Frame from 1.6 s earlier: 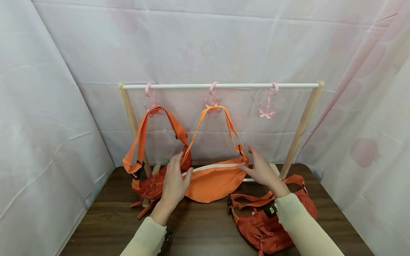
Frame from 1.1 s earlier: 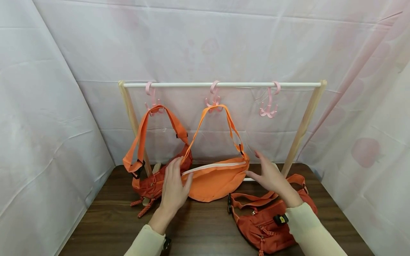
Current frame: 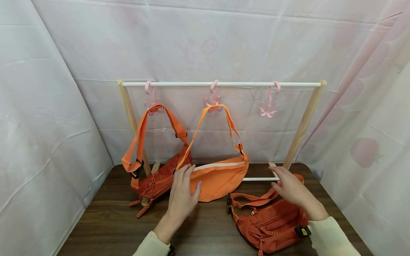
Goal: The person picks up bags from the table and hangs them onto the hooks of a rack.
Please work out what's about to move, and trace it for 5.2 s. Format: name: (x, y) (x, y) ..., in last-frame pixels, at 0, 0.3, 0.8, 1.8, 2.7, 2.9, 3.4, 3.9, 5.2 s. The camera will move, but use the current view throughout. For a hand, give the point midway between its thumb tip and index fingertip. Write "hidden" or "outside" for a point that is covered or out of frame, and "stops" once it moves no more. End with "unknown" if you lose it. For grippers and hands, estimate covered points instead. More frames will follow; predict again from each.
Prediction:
dark orange zippered waist bag: (272, 223) (272, 223) (272, 223) (271, 223) (271, 223) (270, 223) (271, 223) (272, 223) (265, 216)
left hand: (197, 175) (204, 179) (221, 185) (244, 199) (237, 204) (236, 204) (234, 201) (231, 196) (225, 179)
right hand: (270, 176) (274, 181) (277, 185) (273, 189) (272, 187) (271, 184) (270, 179) (272, 173) (276, 159)

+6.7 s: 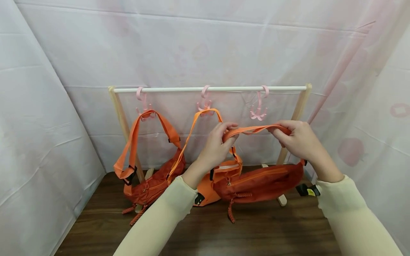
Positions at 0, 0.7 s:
dark orange zippered waist bag: (259, 183) (257, 173)
left hand: (239, 131) (239, 116)
right hand: (271, 132) (274, 123)

